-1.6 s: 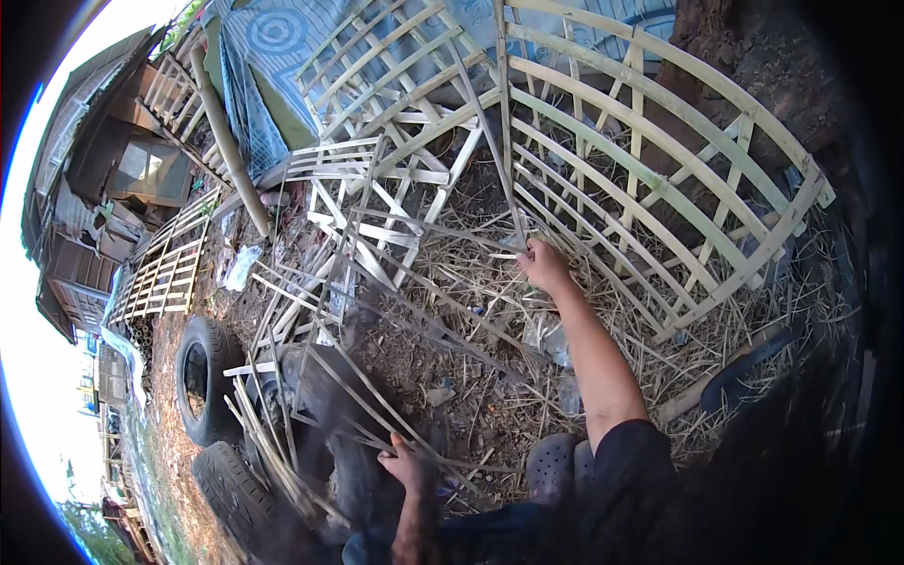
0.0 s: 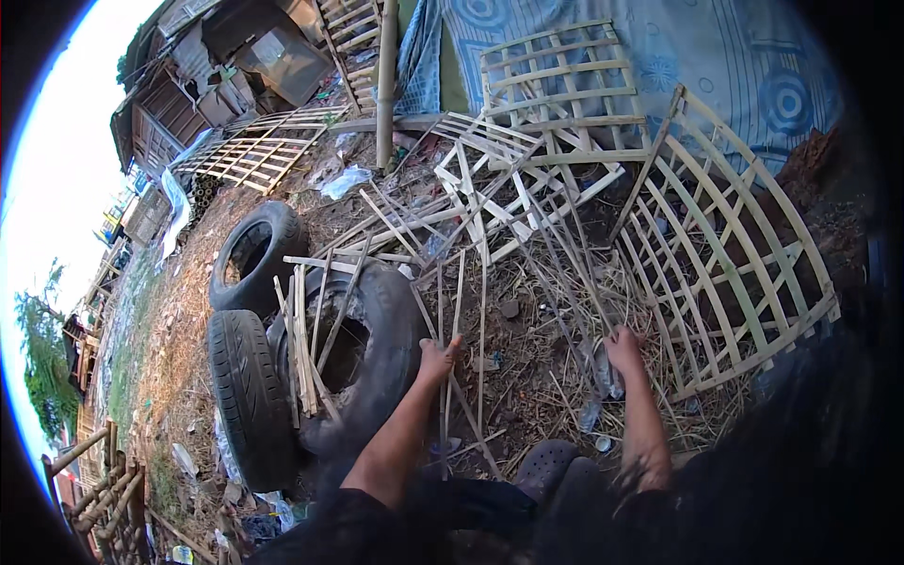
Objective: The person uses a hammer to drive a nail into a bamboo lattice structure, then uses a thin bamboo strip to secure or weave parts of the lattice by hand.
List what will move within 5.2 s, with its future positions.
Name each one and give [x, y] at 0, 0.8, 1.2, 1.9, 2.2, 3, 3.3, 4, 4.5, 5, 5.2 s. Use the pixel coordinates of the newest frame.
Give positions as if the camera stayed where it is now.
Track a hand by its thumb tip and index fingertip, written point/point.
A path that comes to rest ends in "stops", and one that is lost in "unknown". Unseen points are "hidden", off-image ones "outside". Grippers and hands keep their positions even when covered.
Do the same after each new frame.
unfinished bamboo lattice frame: [494, 268] [517, 281] [518, 291] [518, 291] [518, 291] [518, 291] [532, 287] [525, 302] [529, 309] [542, 299] [545, 299]
thin bamboo strip: [565, 254] [639, 311] [642, 348] [697, 396] [680, 376] [617, 273] [597, 277] [634, 286] [641, 332] [608, 381] [608, 383]
left hand: [463, 337]/[435, 343] [533, 389]/[506, 366] [623, 380]/[600, 357] [632, 512]/[594, 514] [513, 415]/[508, 420] [574, 351]/[568, 347] [565, 341]/[564, 347] [601, 372]/[602, 359] [603, 361]/[613, 356] [609, 370]/[606, 354] [618, 366]/[614, 350]
right hand: [605, 340]/[612, 332] [624, 396]/[620, 400] [637, 422]/[637, 419] [677, 491]/[680, 487] [645, 476]/[653, 477] [604, 384]/[632, 371] [599, 385]/[612, 381] [625, 387]/[634, 389] [630, 443]/[631, 446] [562, 487]/[568, 487] [585, 455]/[596, 446]

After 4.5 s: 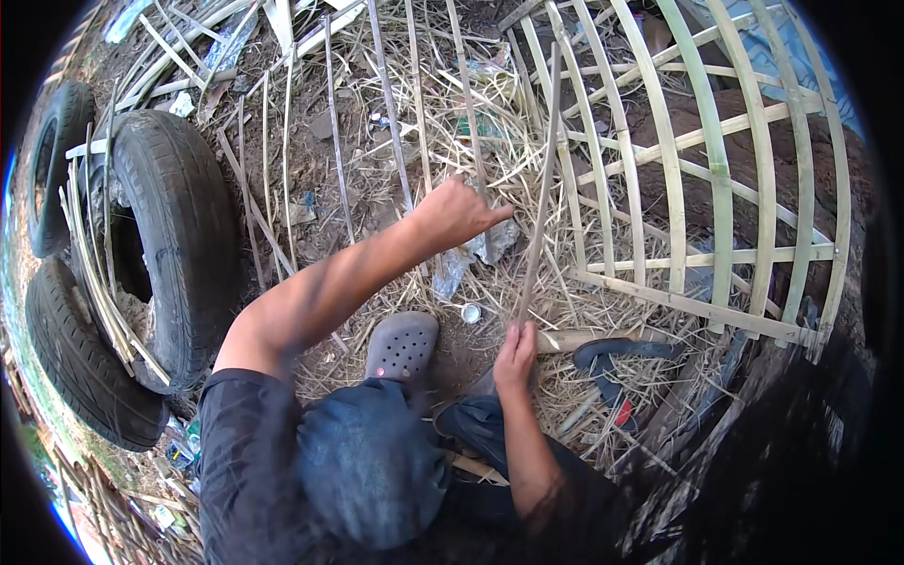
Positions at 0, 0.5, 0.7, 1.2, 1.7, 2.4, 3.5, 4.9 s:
unfinished bamboo lattice frame: [346, 148] [357, 146] [360, 148] [347, 145] [352, 156] [354, 159] [352, 152] [340, 124]
thin bamboo strip: [544, 191] [481, 254] [481, 258] [494, 256] [443, 253] [422, 294] [400, 290] [399, 275]
left hand: [476, 213]/[492, 208] [485, 243]/[482, 221] [500, 241]/[496, 217] [515, 241]/[511, 216] [540, 237]/[539, 210] [482, 232]/[478, 214] [485, 222]/[480, 202] [483, 224]/[477, 205]
right hand: [513, 327]/[512, 326] [430, 370]/[438, 364] [454, 332]/[468, 314] [467, 299]/[466, 305] [425, 281]/[419, 284] [375, 311]/[369, 316] [416, 284]/[411, 283] [424, 273]/[419, 275]

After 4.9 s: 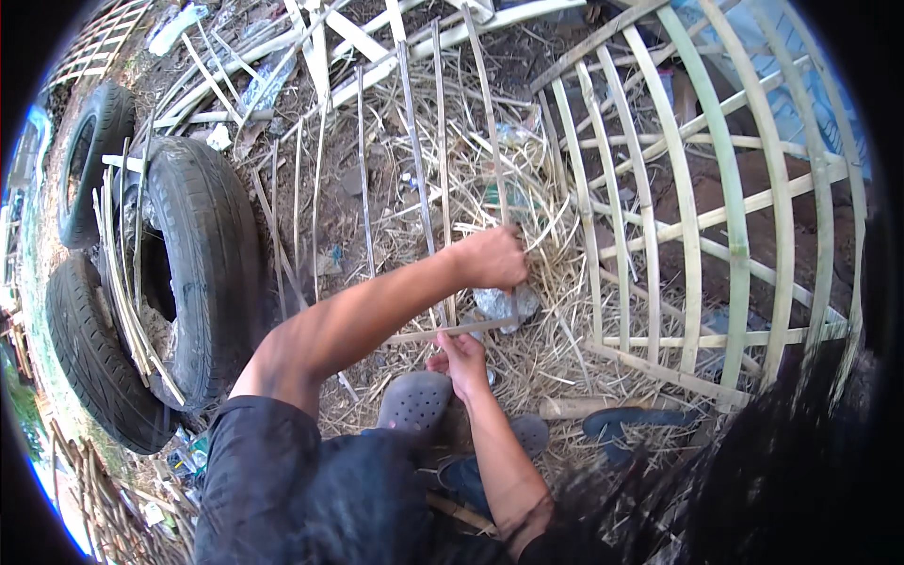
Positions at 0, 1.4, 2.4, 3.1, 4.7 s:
unfinished bamboo lattice frame: [367, 184] [377, 206] stops
left hand: [503, 290]/[498, 271] [497, 315]/[494, 287] outside outside outside
right hand: [442, 333]/[437, 334] [486, 355]/[491, 346] [459, 501]/[460, 487] outside [557, 469]/[571, 468]

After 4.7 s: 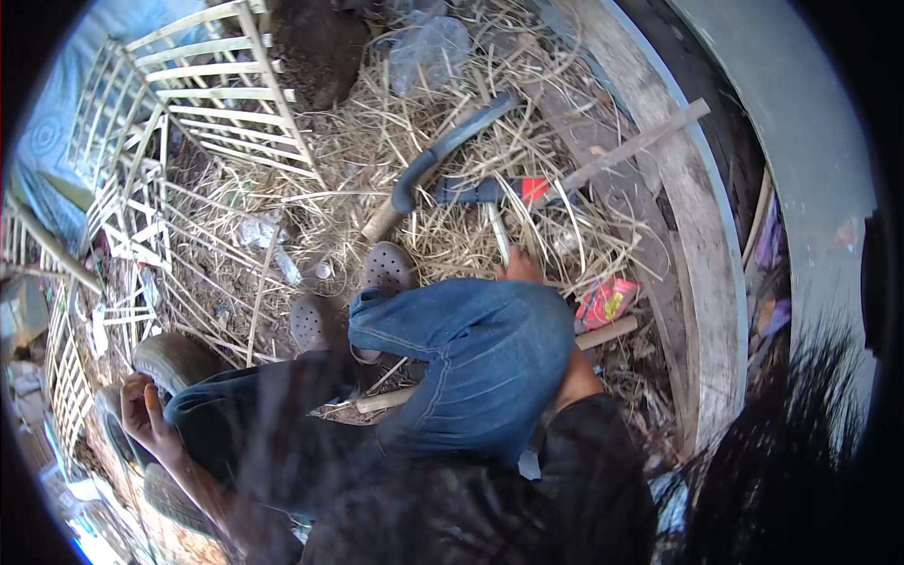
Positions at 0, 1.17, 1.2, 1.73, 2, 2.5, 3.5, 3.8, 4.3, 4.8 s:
hammer with pale handle: [499, 233] [509, 197] [508, 200] [554, 256] [580, 267] [561, 168] [674, 218] [482, 304] [268, 244] [315, 230]
left hand: [150, 385]/[152, 389] [160, 364]/[158, 362] [157, 368]/[155, 366] [148, 363]/[146, 360] [144, 365]/[143, 359] [140, 380]/[141, 376] [155, 376]/[150, 374] [189, 312]/[186, 306] [274, 249]/[268, 247] [288, 233]/[281, 233]
right hand: [503, 267]/[516, 251] [532, 216]/[540, 199] [533, 219]/[540, 203] [580, 308]/[584, 295] [591, 291]/[598, 278] [574, 193]/[575, 188] [663, 256]/[666, 246] [545, 379]/[560, 351] [331, 304]/[340, 280] [367, 288]/[377, 271]

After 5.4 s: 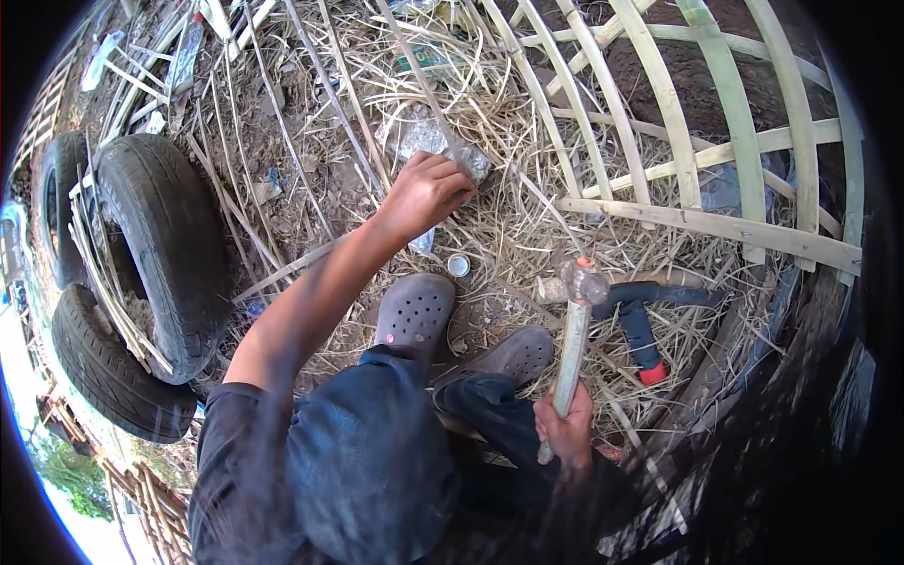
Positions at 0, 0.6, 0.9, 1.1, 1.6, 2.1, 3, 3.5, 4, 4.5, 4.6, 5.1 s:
hammer with pale handle: [572, 350] [528, 282] [519, 192] [517, 164] [526, 162] [532, 162] [540, 179] stops
left hand: [468, 195]/[465, 189] [471, 194]/[465, 190] [469, 196]/[468, 192] [466, 201]/[468, 193] [471, 202]/[471, 186] [474, 206]/[473, 192] [466, 201]/[469, 176] [467, 201]/[481, 175] [469, 200]/[475, 177] [473, 196]/[476, 175] [474, 196]/[477, 174] [469, 205]/[473, 184]
right hand: [534, 403]/[549, 392] [495, 323]/[513, 332] [473, 225]/[486, 229] [474, 199]/[488, 203] [481, 196]/[495, 198] [487, 196]/[497, 197] [487, 208]/[506, 208] [486, 201]/[504, 201] stops

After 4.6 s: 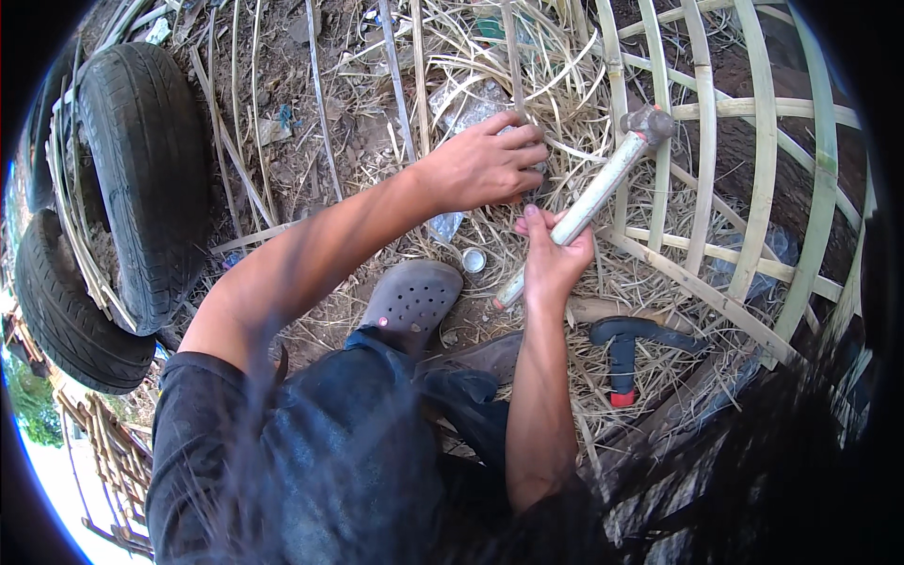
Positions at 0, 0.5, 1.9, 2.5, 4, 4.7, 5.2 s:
hammer with pale handle: [593, 195] [590, 197] [590, 194] [589, 196] [542, 287] [555, 291] [553, 278]
right hand: [531, 206]/[549, 213] [528, 205]/[544, 210] [527, 204]/[545, 209] [526, 203]/[544, 209] [513, 308]/[519, 313] [525, 317]/[530, 316] [531, 311]/[536, 311]

